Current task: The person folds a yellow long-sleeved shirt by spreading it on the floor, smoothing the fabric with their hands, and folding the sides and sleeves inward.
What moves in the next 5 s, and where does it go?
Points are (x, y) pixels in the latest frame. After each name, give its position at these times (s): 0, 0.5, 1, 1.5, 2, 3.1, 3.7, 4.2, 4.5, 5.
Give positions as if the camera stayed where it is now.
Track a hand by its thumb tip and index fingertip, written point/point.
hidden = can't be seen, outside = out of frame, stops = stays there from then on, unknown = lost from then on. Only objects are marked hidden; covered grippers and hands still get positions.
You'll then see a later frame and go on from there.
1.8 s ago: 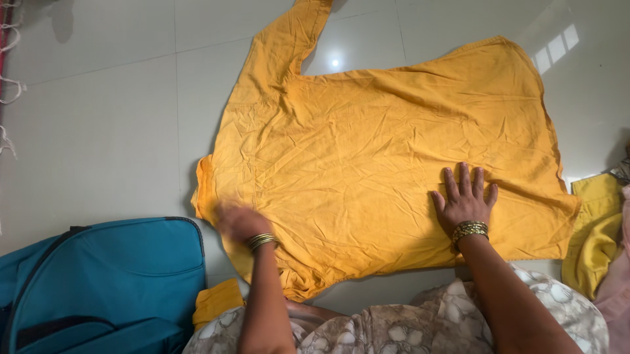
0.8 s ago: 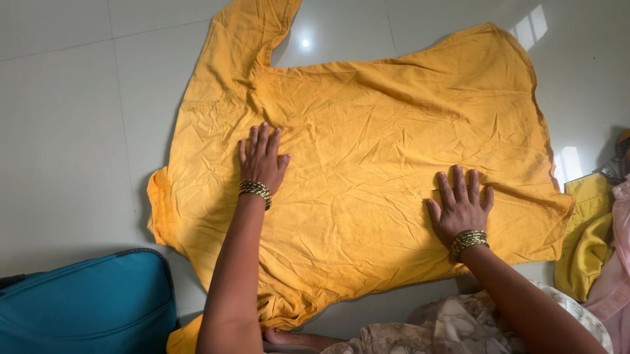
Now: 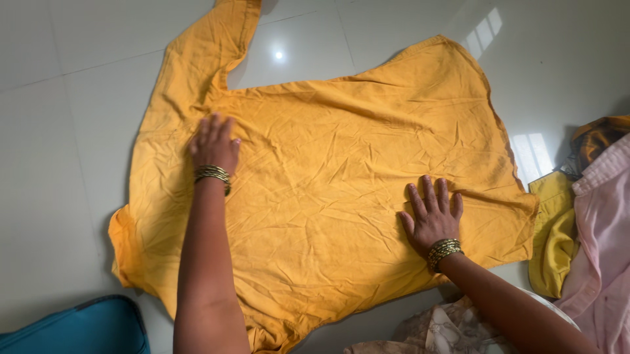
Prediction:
left hand: (240, 136)/(230, 114) (278, 177)/(254, 153) (275, 180)/(253, 156) (275, 181)/(252, 156) (275, 185)/(251, 159) (276, 185)/(252, 158) (296, 203)/(277, 176) (294, 257)/(267, 238) (277, 265)/(248, 248) (361, 305)/(335, 267)
right hand: (402, 212)/(412, 183) (402, 210)/(412, 181) (338, 221)/(336, 194) (401, 147)/(411, 118) (317, 175)/(314, 144) (382, 139)/(390, 112) (381, 179)/(392, 150) (375, 223)/(382, 193) (471, 208)/(486, 185) (422, 260)/(422, 248)

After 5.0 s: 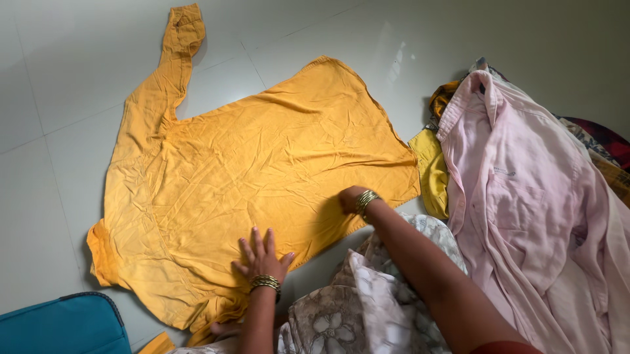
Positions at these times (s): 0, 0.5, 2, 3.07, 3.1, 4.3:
yellow long-sleeved shirt: (254, 187) (259, 185) (279, 186) stops
left hand: (293, 252)/(268, 228) (278, 267)/(241, 238) (300, 255)/(292, 259) (175, 291)/(171, 293) (175, 284)/(174, 287) (124, 247)/(107, 248)
right hand: (344, 214)/(345, 207) (406, 167)/(416, 162) (359, 191)/(359, 184) (360, 210)/(367, 207) (358, 207)/(363, 205) (293, 218)/(292, 196)

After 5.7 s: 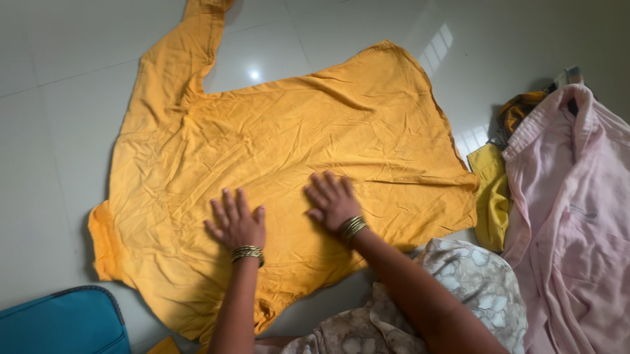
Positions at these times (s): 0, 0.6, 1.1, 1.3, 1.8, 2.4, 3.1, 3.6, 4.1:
yellow long-sleeved shirt: (283, 183) (283, 183) (283, 183) (283, 183) (283, 183) (283, 183) (283, 183) (264, 190) (295, 188)
left hand: (261, 207)/(237, 190) (216, 200)/(190, 184) (234, 204)/(214, 185) (235, 202)/(214, 183) (238, 203)/(217, 184) (237, 200)/(217, 182) (238, 209)/(215, 188) (252, 327)/(232, 303) (235, 305)/(230, 299)
right hand: (309, 212)/(309, 186) (377, 158)/(379, 134) (339, 136)/(347, 109) (390, 115)/(406, 97) (315, 115)/(320, 91) (391, 88)/(406, 71) (409, 150)/(415, 128) (411, 241)/(415, 229) (441, 233)/(441, 225)

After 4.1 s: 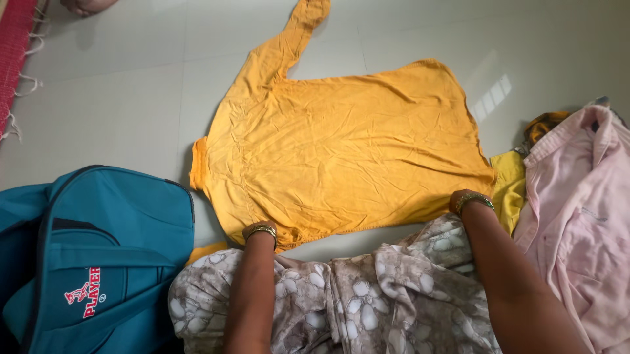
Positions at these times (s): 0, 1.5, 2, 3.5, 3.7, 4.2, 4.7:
yellow long-sleeved shirt: (337, 155) (334, 157) (338, 157) (322, 163) (326, 163) (330, 162) (326, 151)
left hand: (272, 228)/(268, 226) (243, 182)/(234, 168) (246, 233)/(228, 223) (223, 208)/(213, 203) (228, 210)/(217, 204) (251, 183)/(235, 177) (217, 160)/(213, 160)
right hand: (456, 206)/(458, 204) (468, 166)/(474, 159) (423, 208)/(426, 197) (480, 176)/(486, 171) (465, 174)/(472, 160) (456, 170)/(458, 162) (462, 154)/(462, 155)

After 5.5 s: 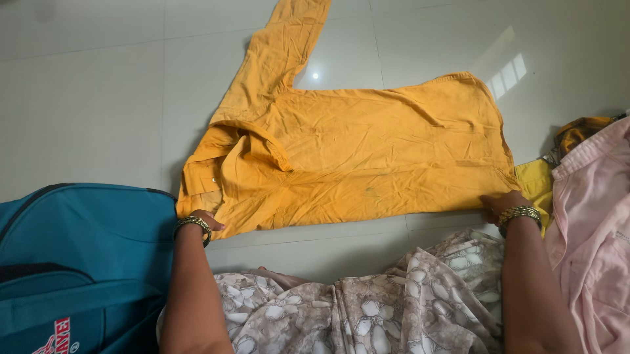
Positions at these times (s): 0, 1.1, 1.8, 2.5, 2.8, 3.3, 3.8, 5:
left hand: (227, 227)/(211, 218) (331, 200)/(331, 197) (273, 197)/(248, 189) (308, 195)/(288, 178) (271, 187)/(246, 181) (241, 184)/(214, 187) (331, 172)/(320, 153) (301, 140)/(279, 121)
right hand: (484, 197)/(493, 214) (345, 209)/(341, 205) (413, 179)/(434, 165) (370, 192)/(381, 171) (416, 170)/(434, 157) (472, 157)/(493, 151) (350, 172)/(350, 150) (428, 90)/(444, 77)

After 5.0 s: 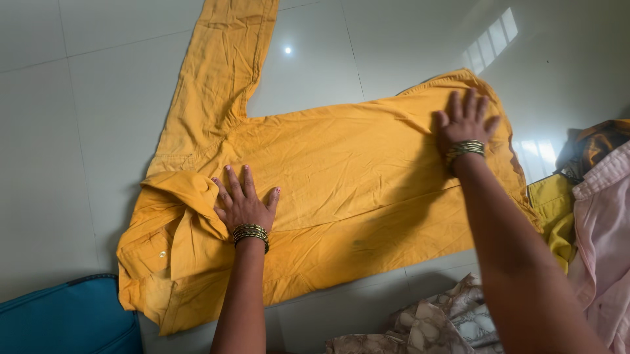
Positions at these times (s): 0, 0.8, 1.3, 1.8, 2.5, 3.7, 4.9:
left hand: (277, 189)/(244, 166) (195, 175)/(169, 163) (228, 154)/(207, 135) (218, 165)/(211, 154) (288, 172)/(269, 146) (282, 168)/(258, 144) (271, 253)/(241, 233)
right hand: (434, 111)/(452, 89) (385, 220)/(382, 190) (384, 219)/(381, 189) (383, 218)/(379, 189) (381, 217)/(378, 187) (357, 136)/(362, 108) (460, 201)/(491, 185)

